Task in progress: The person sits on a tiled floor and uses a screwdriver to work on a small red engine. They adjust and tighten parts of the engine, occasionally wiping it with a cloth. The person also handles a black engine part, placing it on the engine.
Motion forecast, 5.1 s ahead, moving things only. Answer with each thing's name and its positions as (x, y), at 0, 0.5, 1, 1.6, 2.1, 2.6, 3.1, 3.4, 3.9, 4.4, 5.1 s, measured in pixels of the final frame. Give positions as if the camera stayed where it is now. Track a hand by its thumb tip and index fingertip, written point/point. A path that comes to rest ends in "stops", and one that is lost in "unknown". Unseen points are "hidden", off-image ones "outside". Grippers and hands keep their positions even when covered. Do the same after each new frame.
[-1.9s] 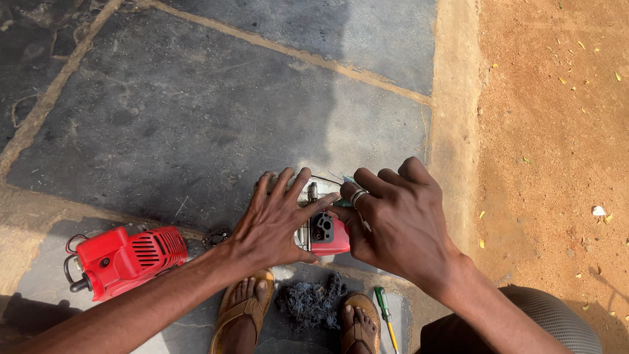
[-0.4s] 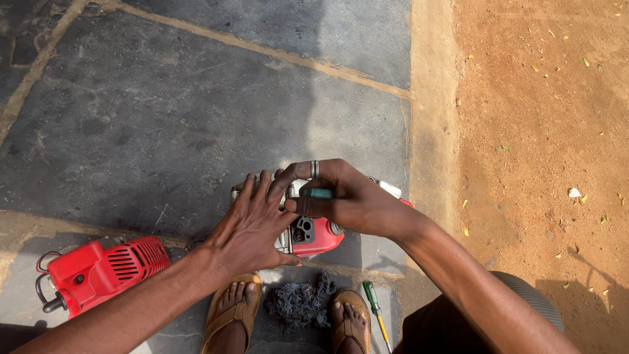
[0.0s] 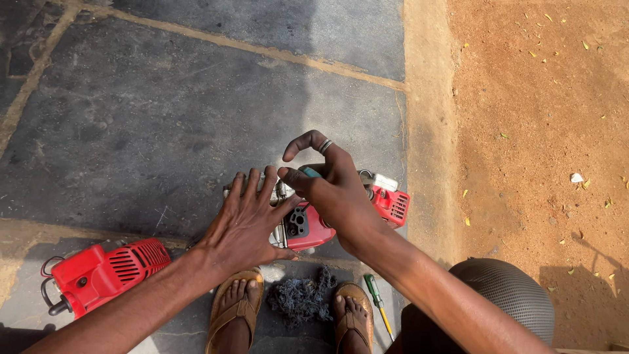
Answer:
teal-handled screwdriver: (311, 176) (312, 185) (304, 186) (307, 210) (300, 214) (303, 217) (303, 212) (301, 215) (311, 207) (314, 218) (311, 202)
left hand: (296, 265)/(300, 194) (296, 265)/(299, 189) (297, 263)/(299, 190) (297, 265)/(303, 188) (298, 267)/(298, 190) (294, 267)/(288, 194) (292, 265)/(270, 205) (278, 279)/(250, 210) (283, 277)/(282, 185) (289, 257)/(271, 193) (290, 251)/(265, 184)
right hand: (285, 176)/(292, 164) (302, 194)/(280, 195) (288, 183)/(275, 194) (292, 179)/(286, 192) (292, 239)/(299, 252) (281, 235)/(275, 249) (292, 223)/(274, 232) (279, 233)/(275, 246) (302, 227)/(283, 229) (313, 219)/(301, 211) (322, 210)/(302, 204)

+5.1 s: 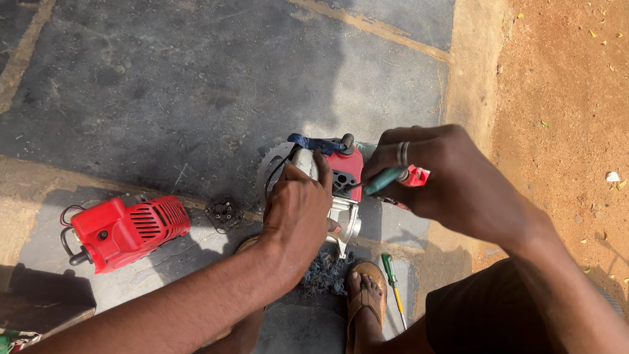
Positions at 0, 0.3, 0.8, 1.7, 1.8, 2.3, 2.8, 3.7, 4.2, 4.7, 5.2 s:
teal-handled screwdriver: (375, 183) (394, 186) (360, 242) (329, 292) stops
black carburetor part: (224, 212) (224, 212) (224, 212) (224, 212) (224, 212) (248, 212) (262, 185) outside (627, 273) (486, 212) (429, 202)
left hand: (327, 229)/(309, 154) (329, 227)/(310, 153) (335, 218)/(331, 162) (240, 238)/(236, 191) (235, 253)/(232, 206) (231, 253)/(234, 207) (185, 249)/(190, 181) (362, 213)/(326, 165) (352, 167)/(332, 132) (351, 142)/(343, 133) (347, 146)/(332, 131)
right hand: (387, 193)/(367, 184) (403, 198)/(382, 171) (372, 266)/(370, 269) (334, 336)/(328, 326) (342, 324)/(337, 313) (337, 317)/(329, 303) (307, 313)/(286, 282) (415, 213)/(385, 178) (400, 173)/(386, 160) (380, 140)/(372, 145) (377, 139)/(372, 134)

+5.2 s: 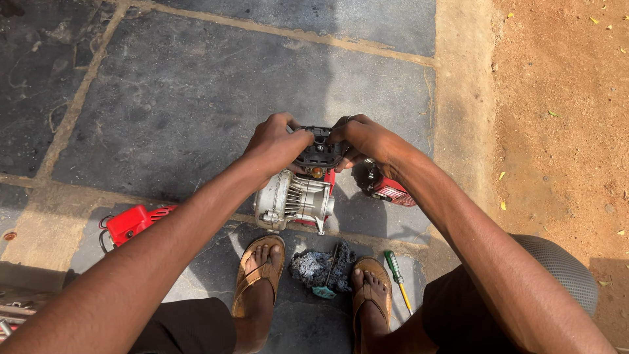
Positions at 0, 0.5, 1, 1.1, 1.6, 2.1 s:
left hand: (308, 141)/(301, 134) (319, 144)/(305, 137) (327, 141)/(308, 133) (327, 141)/(309, 134) (326, 134)/(313, 133) (322, 125)/(314, 135)
right hand: (336, 135)/(337, 134) (344, 140)/(336, 144) (348, 140)/(339, 134) (347, 142)/(339, 131) (355, 138)/(351, 123) (355, 138)/(350, 124)

